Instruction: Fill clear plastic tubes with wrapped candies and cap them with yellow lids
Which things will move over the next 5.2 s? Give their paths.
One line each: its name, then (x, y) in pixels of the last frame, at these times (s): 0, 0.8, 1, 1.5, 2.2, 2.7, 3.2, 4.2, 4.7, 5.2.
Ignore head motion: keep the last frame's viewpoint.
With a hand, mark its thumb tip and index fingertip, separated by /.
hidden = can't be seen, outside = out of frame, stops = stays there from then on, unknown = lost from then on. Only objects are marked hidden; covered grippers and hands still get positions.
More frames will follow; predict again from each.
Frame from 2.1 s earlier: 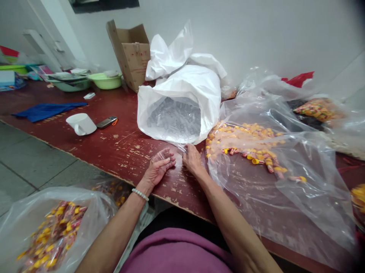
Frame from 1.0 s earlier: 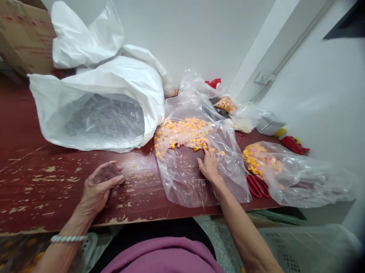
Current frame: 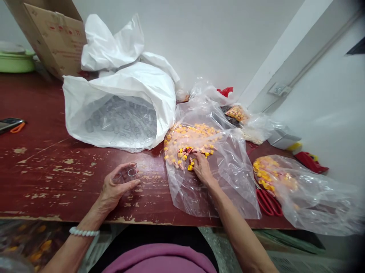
bunch of clear plastic tubes: (125, 174) (148, 187) (147, 188) (148, 187) (149, 186) (149, 186) (149, 187) (149, 187) (150, 188) (152, 185)
wrapped candy with yellow lid: (191, 162) (161, 173) (162, 173) (156, 181) (158, 178) (158, 178) (158, 178) hidden hidden hidden
wrapped candy with yellow lid: hidden (189, 169) (189, 169) (189, 169) (189, 166) (153, 189) (153, 191) hidden hidden hidden
left hand: (140, 181)/(134, 166) (160, 198)/(157, 178) (159, 197)/(157, 178) (160, 196)/(159, 178) (159, 195)/(157, 177) (159, 195)/(159, 178) (160, 196)/(158, 177) (161, 197)/(160, 184) (159, 197)/(160, 180) (159, 196)/(159, 179)
right hand: (194, 159)/(191, 155) (158, 175)/(159, 171) (162, 175)/(163, 172) (157, 188)/(155, 183) (187, 167)/(186, 163) (163, 188)/(159, 184) (164, 190)/(160, 182) (160, 184)/(146, 176) (166, 184)/(152, 179) (189, 160)/(186, 157)

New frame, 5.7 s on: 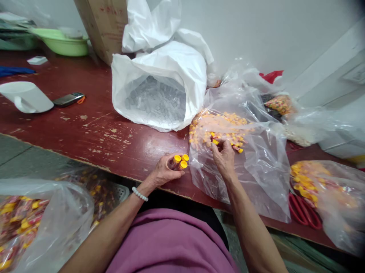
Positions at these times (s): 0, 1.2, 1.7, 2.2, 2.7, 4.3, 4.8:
bunch of clear plastic tubes: (178, 162) (173, 162) (172, 163) (174, 160) (175, 163) hidden outside
wrapped candy with yellow lid: (216, 142) (170, 161) (170, 161) hidden hidden hidden hidden
left hand: (184, 173)/(185, 157) (180, 168)/(180, 165) (181, 171)/(183, 162) (185, 172)/(183, 158) (183, 171)/(183, 156) unknown
right hand: (211, 144)/(212, 141) (174, 167)/(169, 163) (179, 168)/(174, 157) (180, 170)/(182, 150) (179, 171)/(181, 158) (173, 133)/(173, 123) (176, 161)/(174, 154)

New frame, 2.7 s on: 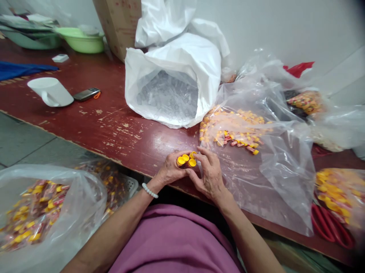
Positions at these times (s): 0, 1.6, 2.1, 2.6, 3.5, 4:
bunch of clear plastic tubes: (186, 161) hidden (26, 202) hidden hidden hidden
right hand: (190, 169)/(192, 156) (185, 130)/(185, 119) (186, 158)/(185, 151) (183, 160)/(180, 156) (186, 160)/(180, 157) (186, 160)/(180, 157)

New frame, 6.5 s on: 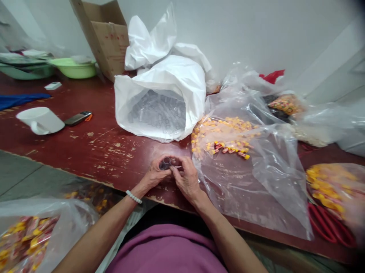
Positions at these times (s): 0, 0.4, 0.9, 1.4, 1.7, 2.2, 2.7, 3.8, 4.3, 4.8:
bunch of clear plastic tubes: (168, 163) (165, 164) (174, 169) stops
wrapped candy with yellow lid: hidden (219, 150) (218, 151) (184, 169) stops
wrapped candy with yellow lid: hidden hidden hidden hidden hidden hidden hidden (228, 169) (201, 156) (174, 164)
left hand: (177, 170)/(175, 159) (178, 168)/(174, 163) (183, 174)/(182, 168) (184, 174)/(183, 168) (184, 174)/(183, 169) stops
right hand: (175, 167)/(172, 158) (221, 153)/(217, 150) (217, 154)/(216, 153) (187, 165)/(185, 161) (184, 151)/(181, 146) (220, 152)/(217, 150) (232, 145)/(234, 143) (223, 172)/(226, 164) (198, 156)/(199, 154) (176, 171)/(175, 166)

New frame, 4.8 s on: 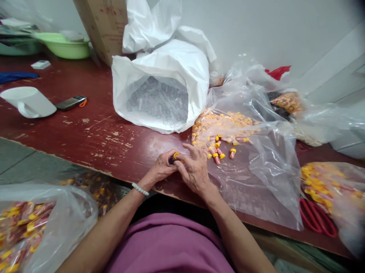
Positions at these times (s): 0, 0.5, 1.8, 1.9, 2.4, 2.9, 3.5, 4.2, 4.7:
bunch of clear plastic tubes: (173, 159) (176, 160) (176, 159) (177, 158) (162, 158) outside hidden hidden hidden
right hand: (177, 162)/(176, 157) (230, 149)/(229, 145) (179, 163)/(177, 154) (185, 162)/(185, 148) (180, 169)/(183, 150) (183, 172)/(185, 159) (188, 169)/(184, 164) (192, 168)/(186, 163) (192, 167)/(185, 163)

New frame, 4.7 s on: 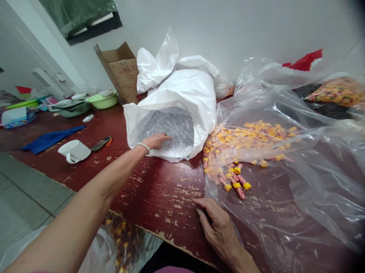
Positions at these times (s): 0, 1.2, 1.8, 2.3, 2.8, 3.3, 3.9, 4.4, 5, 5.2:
bunch of clear plastic tubes: hidden (177, 191) (177, 189) (180, 192) (190, 188) (182, 188) (179, 195) (185, 198) stops
wrapped candy with yellow lid: (245, 184) (245, 184) (245, 184) (245, 184) (245, 184) (245, 184) (245, 184) (249, 183) (199, 190) (195, 188)
right hand: (203, 210)/(194, 204) (183, 206)/(181, 186) (192, 202)/(186, 185) (181, 210)/(175, 202) (204, 225)/(200, 204) (201, 209)/(203, 192) (208, 209)/(199, 197) (245, 188)/(243, 180) (210, 204)/(197, 191) (209, 210)/(192, 195)

